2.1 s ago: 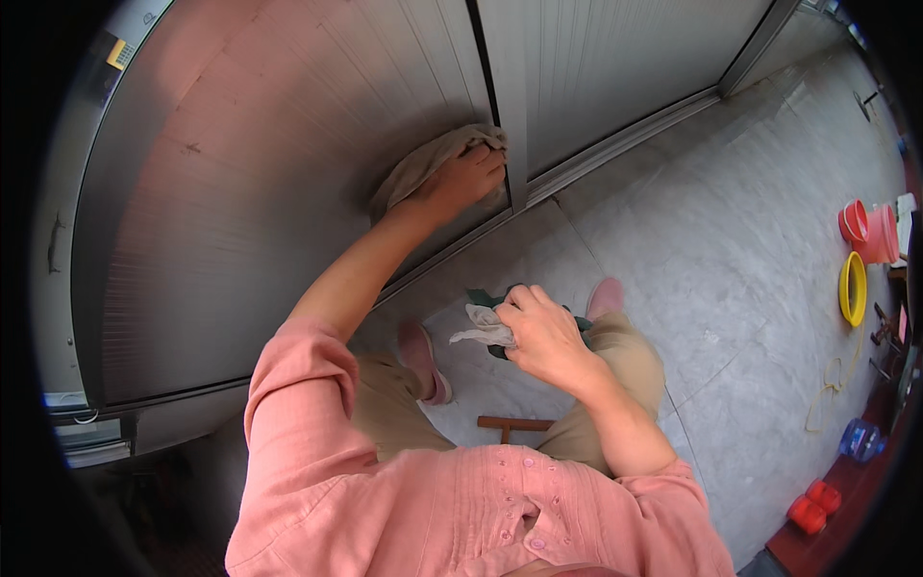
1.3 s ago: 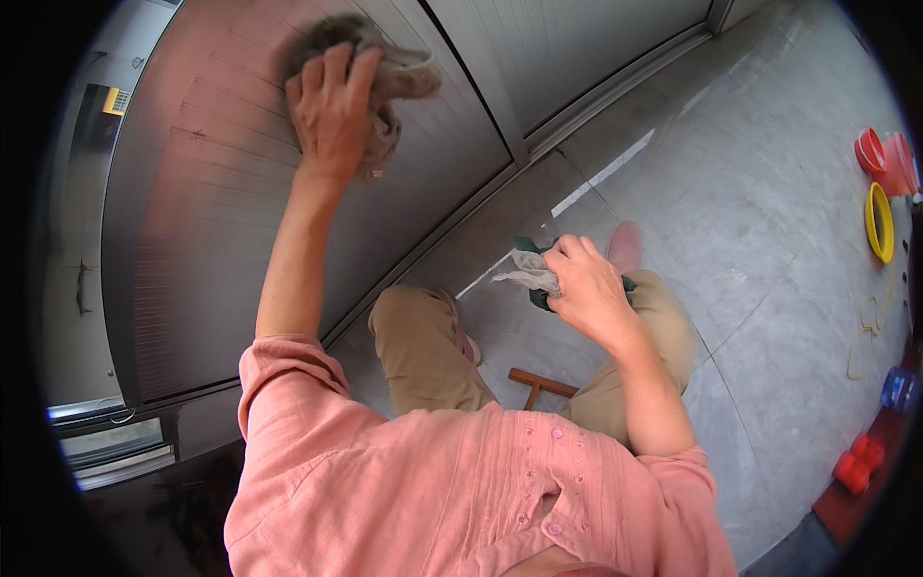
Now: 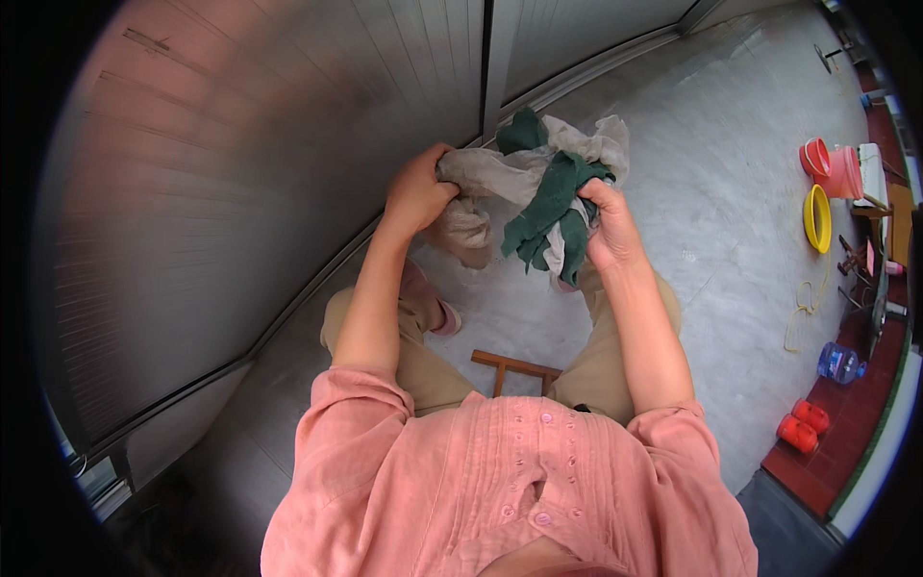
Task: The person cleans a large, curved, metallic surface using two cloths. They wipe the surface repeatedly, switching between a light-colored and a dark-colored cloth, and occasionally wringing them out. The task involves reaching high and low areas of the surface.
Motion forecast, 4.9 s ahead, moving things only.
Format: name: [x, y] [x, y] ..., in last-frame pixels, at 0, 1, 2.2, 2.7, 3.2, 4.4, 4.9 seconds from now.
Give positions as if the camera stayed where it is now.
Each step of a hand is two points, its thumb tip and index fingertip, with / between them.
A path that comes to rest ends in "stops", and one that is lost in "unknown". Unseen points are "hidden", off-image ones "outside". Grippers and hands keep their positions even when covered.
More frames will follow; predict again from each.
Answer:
beige towel: [461, 224] [420, 206] [429, 192] [426, 189] [428, 246] [473, 210] [473, 308]
dark green and white cloth bundle: [555, 188] [441, 100] [439, 97] [466, 80] [470, 146] [572, 164] [499, 193]
left hand: [453, 189]/[453, 160] [424, 142]/[424, 140] [431, 145]/[427, 144] [425, 147]/[423, 143] [441, 165]/[437, 162] [498, 153]/[490, 167] [504, 253]/[496, 250]
right hand: [581, 183]/[569, 166] [447, 65]/[454, 55] [459, 55]/[462, 45] [470, 66]/[483, 47] [484, 119]/[471, 113] [628, 179]/[616, 159] [517, 214]/[519, 185]

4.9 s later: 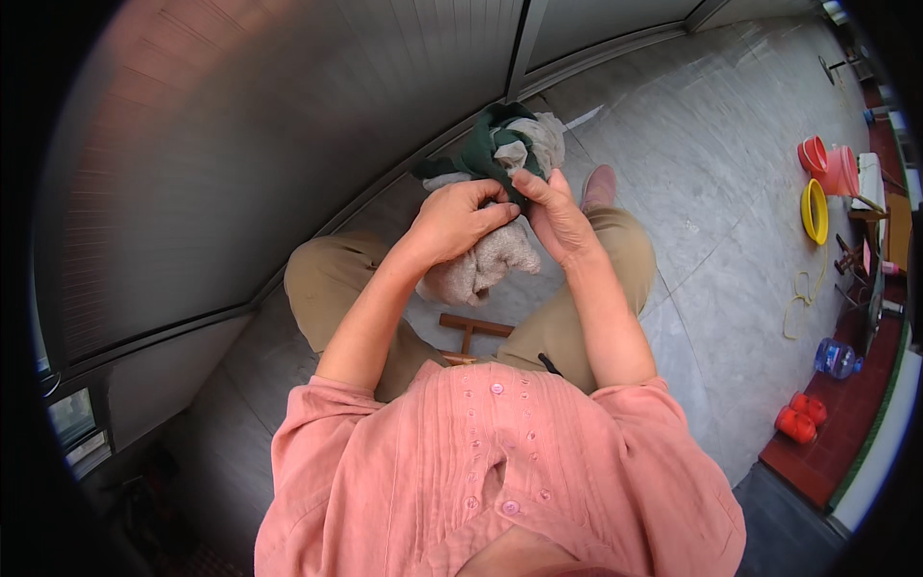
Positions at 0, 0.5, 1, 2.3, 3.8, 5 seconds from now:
beige towel: [480, 264] [487, 262] [479, 277] [477, 278] [310, 296] [269, 259]
dark green and white cloth bundle: [508, 149] [561, 183] [511, 199] [499, 211] outside [117, 109]
left hand: [513, 207]/[503, 206] [514, 220]/[497, 168] [498, 215]/[496, 215] [476, 201]/[497, 191] [248, 267]/[273, 248] [222, 255]/[237, 233]
right hand: [526, 166]/[526, 144] [578, 191]/[564, 174] [536, 205]/[540, 183] [500, 225]/[475, 166] outside unknown

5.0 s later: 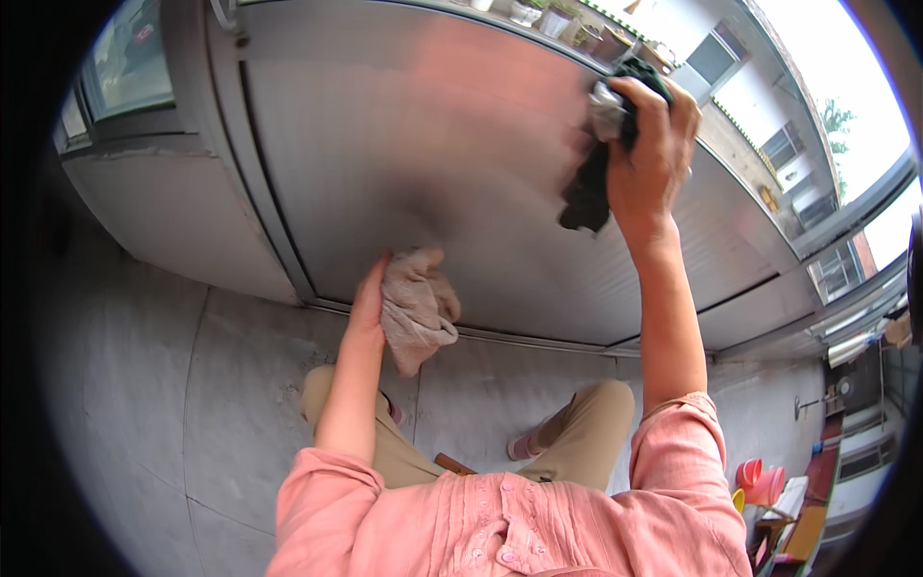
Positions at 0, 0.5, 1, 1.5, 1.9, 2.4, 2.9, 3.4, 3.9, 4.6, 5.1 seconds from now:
beige towel: [415, 306] [400, 295] [397, 296] [391, 301] [401, 305] [368, 287] [337, 281] [328, 286] [329, 126] [380, 110] [363, 127]
dark green and white cloth bundle: [606, 137] [385, 91] [322, 103] [732, 239] [640, 157] [392, 175] [433, 210] [500, 356] [512, 369] [529, 378] [531, 384]
left hand: [383, 253]/[412, 257] [362, 243]/[387, 247] [364, 239]/[389, 242] [363, 247]/[400, 247] [361, 251]/[393, 247] [313, 260]/[341, 243] [262, 281]/[301, 247] [278, 287]/[287, 262] [358, 125]/[335, 108] [393, 109]/[375, 87] [355, 85]/[334, 73]
right hand: [618, 121]/[620, 82] [361, 31]/[331, 4] outside [750, 203]/[771, 194] [640, 143]/[660, 121] [359, 206]/[339, 203] [407, 235]/[385, 229] [492, 349]/[490, 321] [503, 353]/[512, 330] [520, 364]/[529, 343] [519, 367]/[528, 347]

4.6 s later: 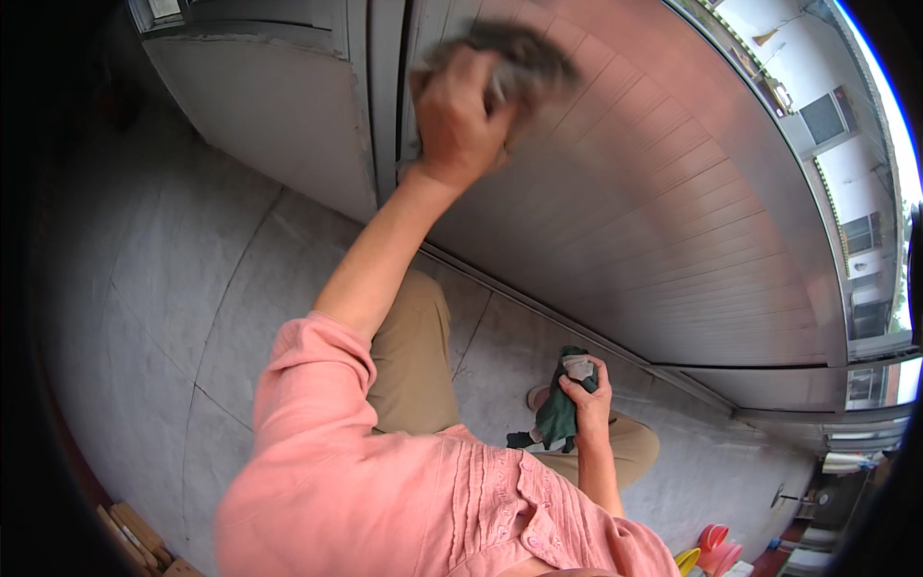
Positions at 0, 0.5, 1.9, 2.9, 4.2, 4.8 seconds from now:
beige towel: [502, 75] [474, 87] [494, 60] hidden [453, 130] [411, 67]
left hand: [518, 77]/[502, 46] [475, 35]/[451, 14] [494, 54]/outside [536, 131]/[574, 79] [455, 124]/[447, 68] outside

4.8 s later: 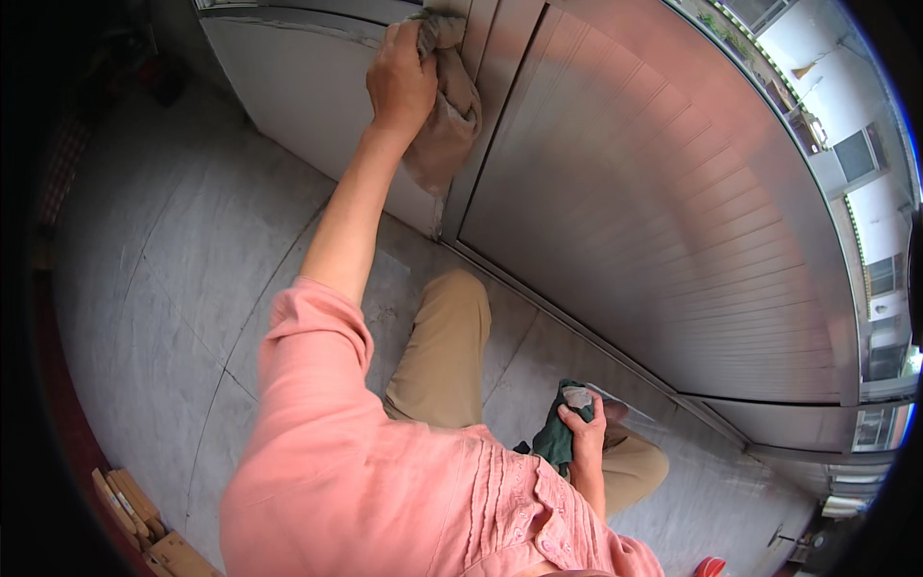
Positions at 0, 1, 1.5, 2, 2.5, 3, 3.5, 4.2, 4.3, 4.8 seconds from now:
beige towel: [444, 108] [452, 116] [496, 321] [488, 340] [441, 279] [459, 205] [476, 217] [491, 238] [493, 242] [512, 253]
dark green and white cloth bundle: [562, 423] [566, 420] [608, 364] [532, 289] [488, 217] [452, 120] [471, 113] [497, 145] [509, 137] [550, 165]
left hand: [431, 41]/[423, 20] [447, 72]/[444, 51] [514, 249]/[521, 249] [504, 268]/[523, 269] [447, 202]/[474, 200] [444, 136]/[462, 124] [463, 146]/[483, 131] [495, 173]/[512, 165] [494, 175]/[512, 166] [521, 189]/[538, 176]
right hand: [561, 408]/[577, 391] [561, 408]/[577, 385] [647, 343]/[615, 311] [579, 333]/[578, 295] [588, 204]/[590, 196] [442, 53]/[430, 49] [477, 1]/outside [496, 80]/[489, 77] [526, 55]/[516, 51] [640, 104]/[644, 98]

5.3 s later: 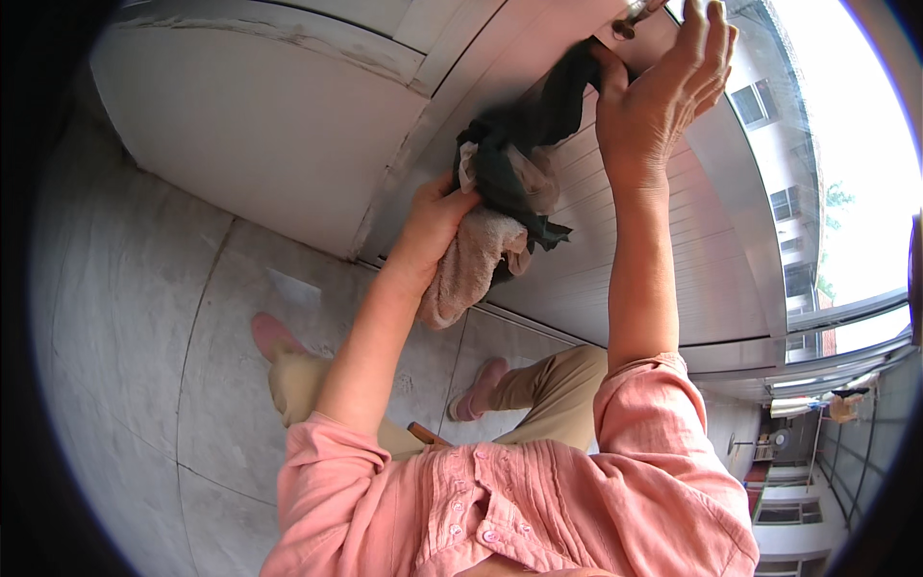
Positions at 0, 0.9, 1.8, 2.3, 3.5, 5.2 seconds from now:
beige towel: [473, 264] [488, 304] [472, 300] [487, 315] [488, 306] [477, 308]
dark green and white cloth bundle: [519, 156] [547, 224] [525, 221] [547, 245] [549, 232] [505, 230]
left hand: [479, 186]/[494, 176] [513, 237]/[525, 229] [493, 237]/[500, 231] [511, 260]/[517, 254] [514, 249]/[521, 244] [484, 248]/[491, 243]
right hand: [600, 51]/[688, 9] [607, 147]/[686, 114] [566, 141]/[620, 111] [593, 182]/[663, 158] [597, 157]/[656, 123] [506, 168]/[513, 127]

